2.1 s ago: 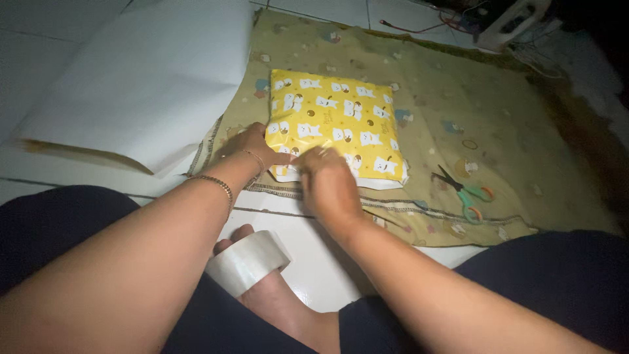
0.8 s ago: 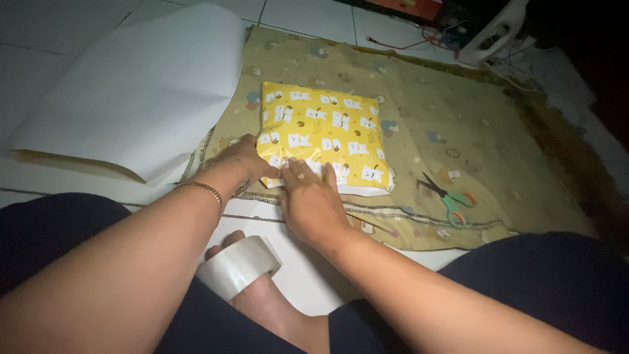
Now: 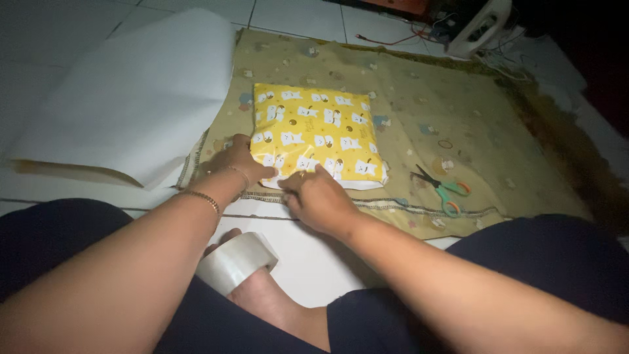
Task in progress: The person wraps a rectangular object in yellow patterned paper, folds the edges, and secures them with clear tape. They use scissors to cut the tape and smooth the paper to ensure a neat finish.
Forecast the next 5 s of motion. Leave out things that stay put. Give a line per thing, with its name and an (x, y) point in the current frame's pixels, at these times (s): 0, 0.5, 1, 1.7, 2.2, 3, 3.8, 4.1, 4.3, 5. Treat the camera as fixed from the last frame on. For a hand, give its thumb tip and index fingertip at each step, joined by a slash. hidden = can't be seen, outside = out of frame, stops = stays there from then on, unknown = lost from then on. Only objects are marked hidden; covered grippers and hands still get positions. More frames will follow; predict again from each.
strip of clear tape: hidden hidden hidden hidden hidden hidden hidden (296, 222) (300, 215) (303, 199)
left hand: (273, 176)/(246, 143) (279, 194)/(286, 183) (273, 179)/(286, 180) (314, 203)/(318, 191) (325, 198)/(332, 184) (247, 154)/(250, 149) (269, 240)/(254, 230) (292, 216)/(288, 221) (290, 204)/(290, 213) (289, 173)/(270, 176)
right hand: (290, 200)/(284, 186) (312, 196)/(300, 179) (326, 216)/(313, 191) (370, 213)/(354, 183) (373, 211)/(350, 176) (344, 182)/(340, 182) (298, 241)/(299, 252) (300, 222)/(291, 236) (312, 197)/(296, 213) (314, 188)/(315, 190)

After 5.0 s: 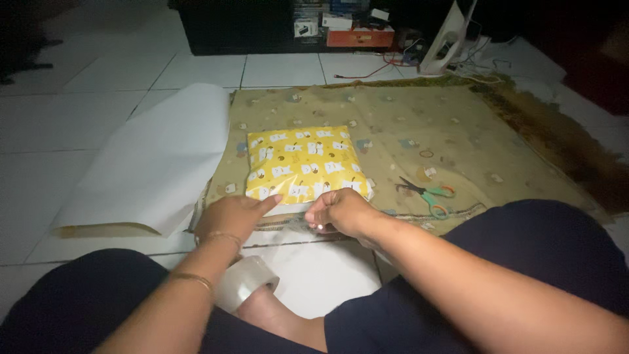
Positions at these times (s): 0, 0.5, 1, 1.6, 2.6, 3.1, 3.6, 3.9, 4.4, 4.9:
green-handled scissors: (425, 194) (425, 194) (426, 195) (416, 190) (328, 238) (325, 236) (325, 236) (315, 234) (334, 229) (431, 176)
strip of clear tape: (300, 227) (306, 211) (294, 211) (294, 206) (296, 206) (298, 201) (298, 201) (298, 201) (300, 184) (334, 208)
left hand: (284, 206)/(270, 212) (303, 223)/(308, 193) (299, 217)/(304, 194) (298, 216)/(303, 191) (303, 217)/(291, 188) (302, 212)/(292, 189) (301, 212)/(292, 190) (301, 212)/(293, 191) (309, 191)/(297, 174) (337, 219)/(332, 199)
right hand: (308, 215)/(309, 217) (317, 215)/(306, 199) (435, 213)/(442, 210) (422, 204)/(429, 203) (342, 235)/(355, 258) (336, 236)/(350, 254) (339, 239)/(351, 252) (325, 233)/(340, 254) (349, 239)/(360, 245) (443, 189)/(456, 178)

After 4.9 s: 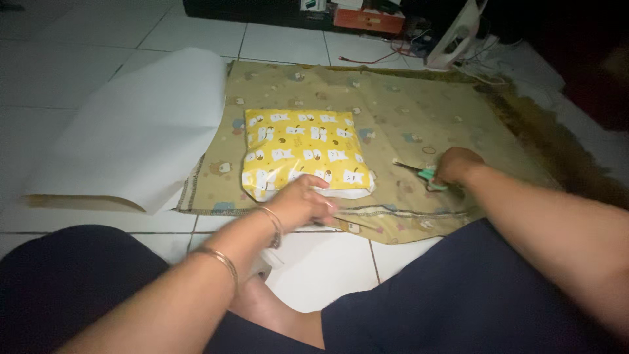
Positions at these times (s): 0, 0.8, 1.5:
green-handled scissors: (425, 173) (421, 180) (417, 188)
strip of clear tape: (326, 197) (349, 182) (385, 166)
left hand: (329, 209)/(326, 187) (331, 197)/(337, 173) (323, 194)/(324, 180)
right hand: (434, 188)/(448, 177) (379, 177)/(377, 174) (381, 156)/(379, 158)

